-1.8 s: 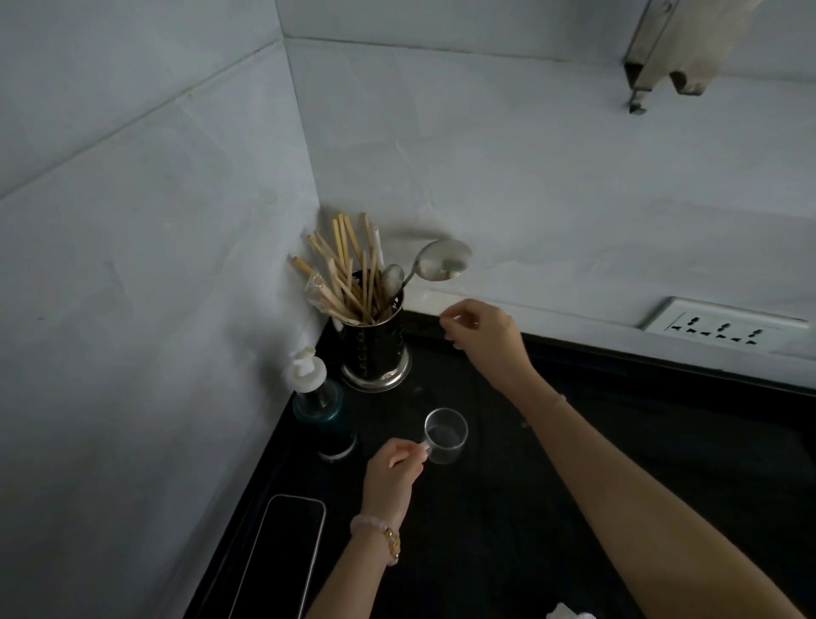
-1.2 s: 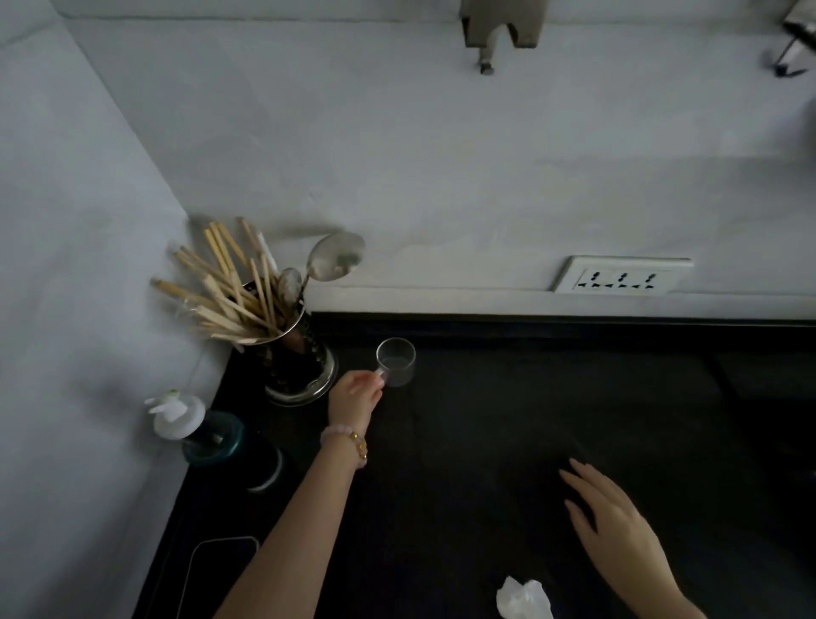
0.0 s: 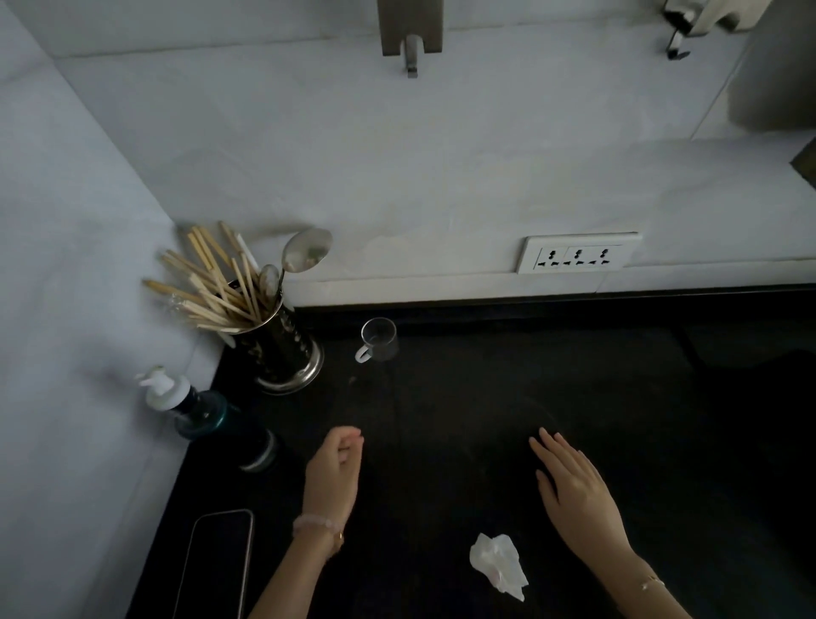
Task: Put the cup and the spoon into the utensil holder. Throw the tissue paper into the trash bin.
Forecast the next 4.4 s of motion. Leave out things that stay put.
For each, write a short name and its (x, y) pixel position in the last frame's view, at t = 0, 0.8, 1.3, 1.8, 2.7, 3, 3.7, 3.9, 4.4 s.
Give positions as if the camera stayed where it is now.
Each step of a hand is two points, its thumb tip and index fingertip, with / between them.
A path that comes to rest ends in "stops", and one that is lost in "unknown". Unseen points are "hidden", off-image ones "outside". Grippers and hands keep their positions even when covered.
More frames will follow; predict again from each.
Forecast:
crumpled white tissue: (498, 564) (501, 559) (500, 574) outside outside outside hidden hidden hidden
left hand: (362, 441)/(365, 430) (509, 587)/(509, 522) (523, 594)/(525, 566) outside outside unknown
right hand: (536, 470)/(533, 430) outside/(711, 594) outside outside unknown

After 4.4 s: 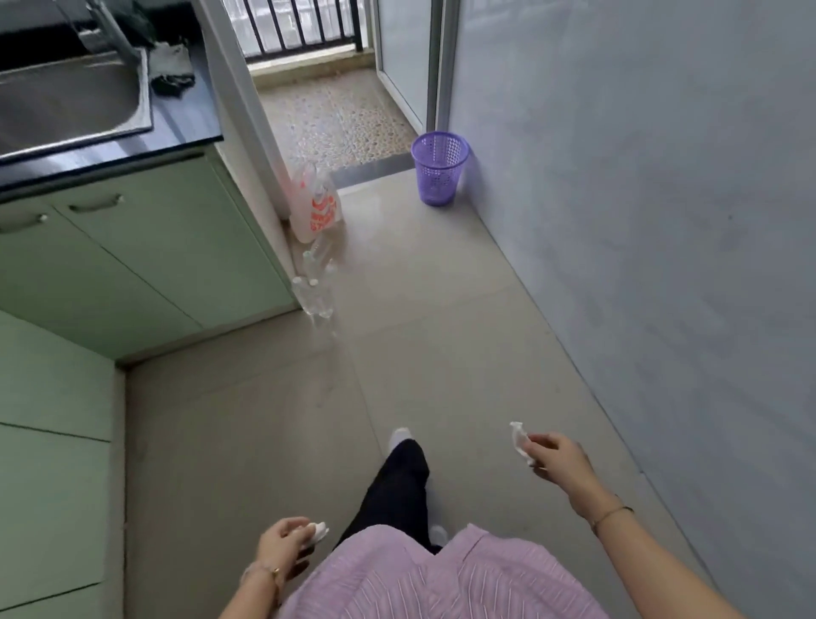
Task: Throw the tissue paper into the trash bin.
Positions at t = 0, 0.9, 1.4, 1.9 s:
crumpled white tissue: (316, 532) (385, 163) (373, 109) (418, 62)
folded white tissue: (520, 440) (499, 175) (470, 71) (447, 59)
left hand: (315, 535)/(314, 531) (383, 163)/(382, 160) (374, 104)/(372, 110) (419, 58)/(417, 63)
right hand: (517, 439)/(521, 444) (497, 177)/(501, 181) (467, 66)/(467, 76) (444, 60)/(444, 59)

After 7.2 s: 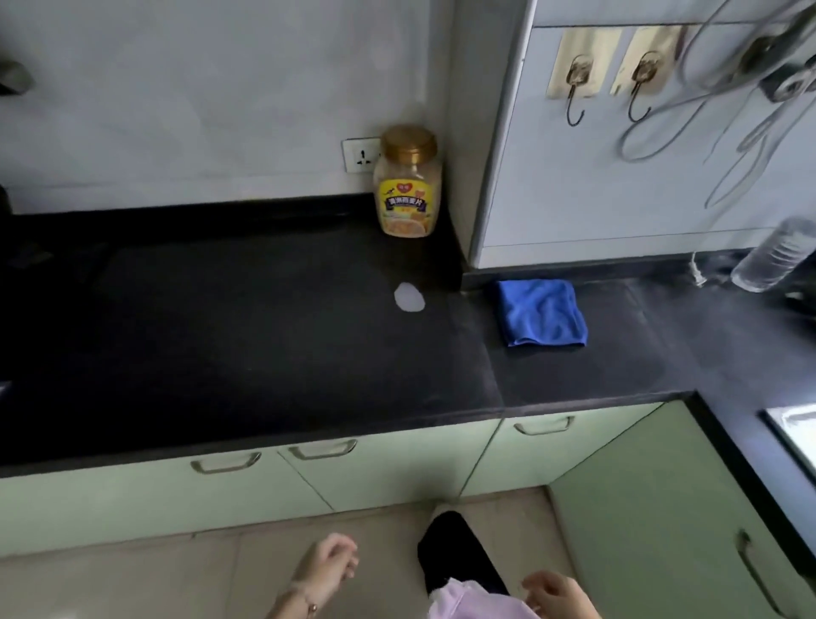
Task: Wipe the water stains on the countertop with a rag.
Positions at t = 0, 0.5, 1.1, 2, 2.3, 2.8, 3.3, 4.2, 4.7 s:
blue rag: (541, 313) (541, 313) (539, 307) (461, 296) (438, 300) (429, 277) (415, 286) (395, 282) (436, 316)
left hand: (346, 552)/(354, 559) (385, 323)/(382, 309) (370, 348)/(366, 326) (329, 337)/(328, 314) (329, 334)/(327, 314) (322, 339)/(322, 317) (314, 332)/(314, 317) (297, 346)/(298, 325) (278, 348)/(289, 327)
right hand: (534, 596)/(522, 600) (546, 323)/(536, 313) (525, 336)/(521, 305) (437, 302)/(442, 298) (422, 317)/(426, 299) (409, 288)/(415, 276) (416, 295)/(423, 282) (375, 291)/(380, 277) (430, 326)/(438, 332)

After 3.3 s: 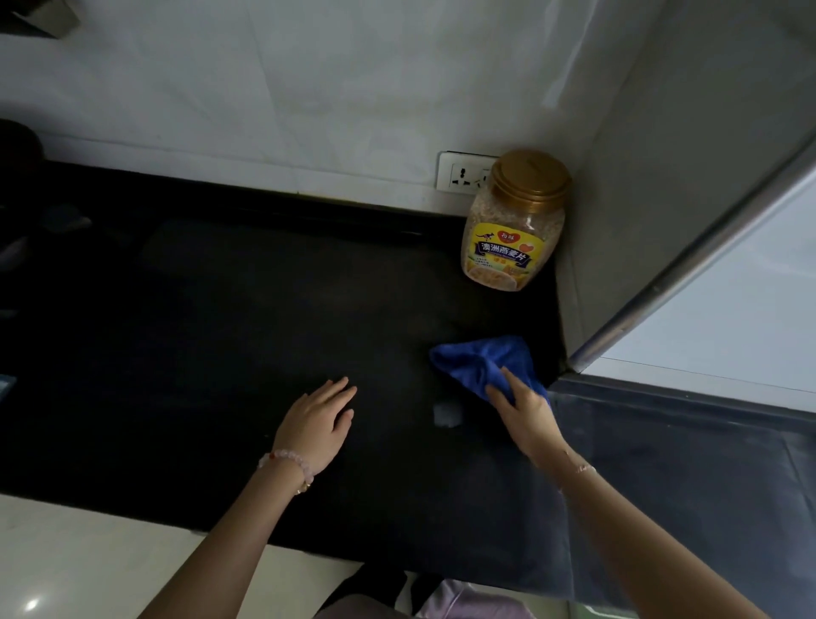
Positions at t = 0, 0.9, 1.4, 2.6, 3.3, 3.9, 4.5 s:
blue rag: (490, 366) (465, 356) (508, 421) (415, 377) (474, 454) (493, 467) outside
left hand: (352, 405)/(356, 379) (327, 420)/(335, 386) (305, 415)/(324, 386) (299, 425)/(314, 392) (302, 425)/(316, 394) (316, 430)/(328, 399) (475, 499)/(479, 460)
right hand: (489, 388)/(501, 364) (438, 369)/(448, 344) (500, 446)/(506, 448) (378, 404)/(388, 372) (492, 495)/(499, 463) (509, 494)/(512, 502) (811, 480)/(815, 509)

